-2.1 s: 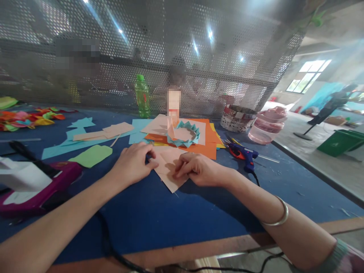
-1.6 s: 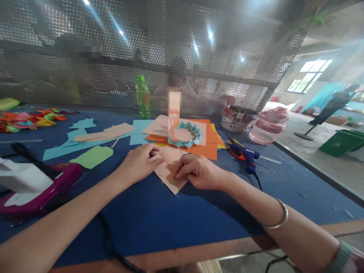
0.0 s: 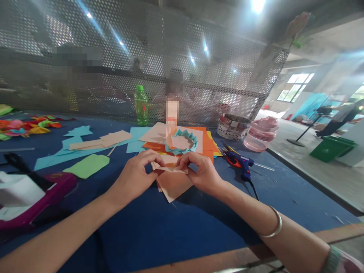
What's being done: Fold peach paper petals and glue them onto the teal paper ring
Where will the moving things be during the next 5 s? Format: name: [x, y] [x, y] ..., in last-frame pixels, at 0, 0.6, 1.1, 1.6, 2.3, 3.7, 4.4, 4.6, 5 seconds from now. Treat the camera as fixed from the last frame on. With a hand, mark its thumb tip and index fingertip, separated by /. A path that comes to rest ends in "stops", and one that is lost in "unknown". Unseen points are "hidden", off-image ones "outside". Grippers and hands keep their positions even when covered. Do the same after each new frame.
left hand: [161, 168]/[163, 166] [161, 179]/[163, 183] [167, 188]/[169, 192] [170, 178]/[164, 184] [168, 178]/[164, 183] [163, 186]/[171, 190] [180, 203]/[165, 197] [179, 201]/[162, 198] [183, 199]/[179, 187]
right hand: [184, 167]/[181, 170] [179, 182]/[177, 185] [191, 180]/[176, 188] [194, 176]/[181, 186] [194, 178]/[182, 190] [192, 182]/[176, 191] [192, 183]/[175, 191] [192, 182]/[176, 191] [189, 175]/[177, 181]

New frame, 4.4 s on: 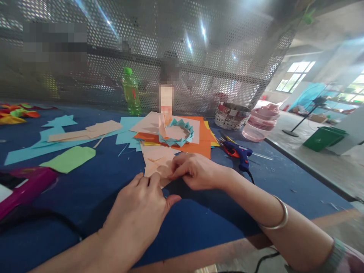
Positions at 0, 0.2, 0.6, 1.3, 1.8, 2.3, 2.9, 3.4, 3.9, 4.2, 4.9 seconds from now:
left hand: [174, 196]/[158, 191] [173, 195]/[155, 192] [176, 193]/[172, 180] [170, 191]/[171, 178] [168, 189]/[170, 184] [168, 189]/[171, 184] [168, 189]/[171, 183] [167, 190]/[175, 178] [167, 191]/[173, 179] [166, 191]/[172, 181] [163, 169]/[169, 169]
right hand: [187, 175]/[168, 185] [187, 175]/[169, 184] [184, 167]/[171, 174] [178, 172]/[174, 179] [174, 176]/[173, 176] [167, 173]/[172, 174] [169, 170]/[172, 171] [168, 170]/[172, 171] [168, 171]/[171, 168] [171, 170]/[172, 164] [175, 171]/[172, 172]

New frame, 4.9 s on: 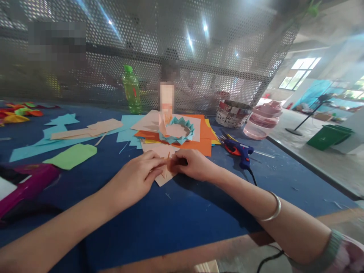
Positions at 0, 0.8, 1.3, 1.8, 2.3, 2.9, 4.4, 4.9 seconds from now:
left hand: [163, 167]/[169, 166] [163, 166]/[161, 172] [163, 166]/[162, 170] [162, 166]/[163, 171] [162, 166]/[162, 170] [163, 163]/[161, 163] [164, 168]/[156, 167] [163, 166]/[155, 166]
right hand: [175, 169]/[172, 170] [168, 174]/[169, 173] [165, 176]/[169, 173] [171, 171]/[170, 172] [162, 174]/[171, 172] [162, 177]/[174, 169] [166, 176]/[174, 170] [167, 176]/[175, 170]

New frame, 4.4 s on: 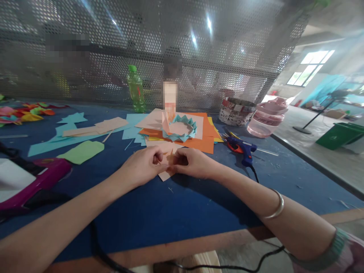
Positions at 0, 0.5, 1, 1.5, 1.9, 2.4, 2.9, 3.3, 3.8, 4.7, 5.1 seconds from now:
left hand: [167, 164]/[159, 163] [166, 162]/[158, 162] [156, 153]/[154, 151] [166, 151]/[169, 152] [165, 153]/[163, 148] [159, 159]/[161, 157] [168, 173]/[163, 170] [166, 167]/[164, 172] [164, 162]/[160, 170] stops
right hand: [169, 172]/[176, 166] [170, 172]/[178, 167] [169, 172]/[176, 167] [169, 170]/[175, 167] [166, 176]/[174, 164] [173, 168]/[173, 168] [176, 168]/[174, 169] [175, 168]/[177, 168] [181, 164]/[176, 167] [178, 164]/[180, 164] [173, 164]/[181, 164]

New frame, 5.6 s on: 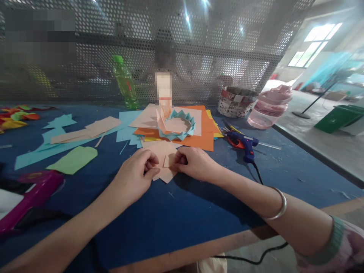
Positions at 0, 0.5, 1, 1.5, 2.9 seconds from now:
left hand: [157, 168]/[156, 166] [150, 172]/[167, 172] [143, 186]/[152, 187] [151, 185]/[162, 180] [147, 183]/[156, 190]
right hand: [174, 167]/[178, 165] [176, 166]/[178, 165] [177, 166]/[178, 166] [177, 167]/[178, 165] [169, 158]/[167, 154]

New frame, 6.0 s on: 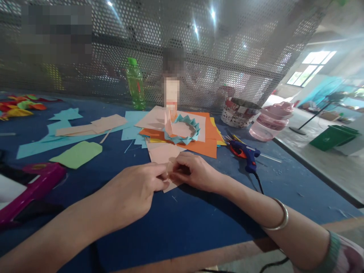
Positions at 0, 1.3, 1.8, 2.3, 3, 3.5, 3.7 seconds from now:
left hand: [155, 183]/[168, 195] [154, 185]/[163, 198] [152, 186]/[165, 197] [162, 177]/[171, 184] [171, 176]/[167, 170] [169, 177]/[170, 173] [168, 174]/[166, 180]
right hand: [174, 174]/[177, 174] [179, 168]/[185, 157] [176, 165]/[180, 158] [182, 161]/[179, 154] [183, 166]/[177, 158] [184, 165]/[180, 158] [184, 165]/[180, 160]

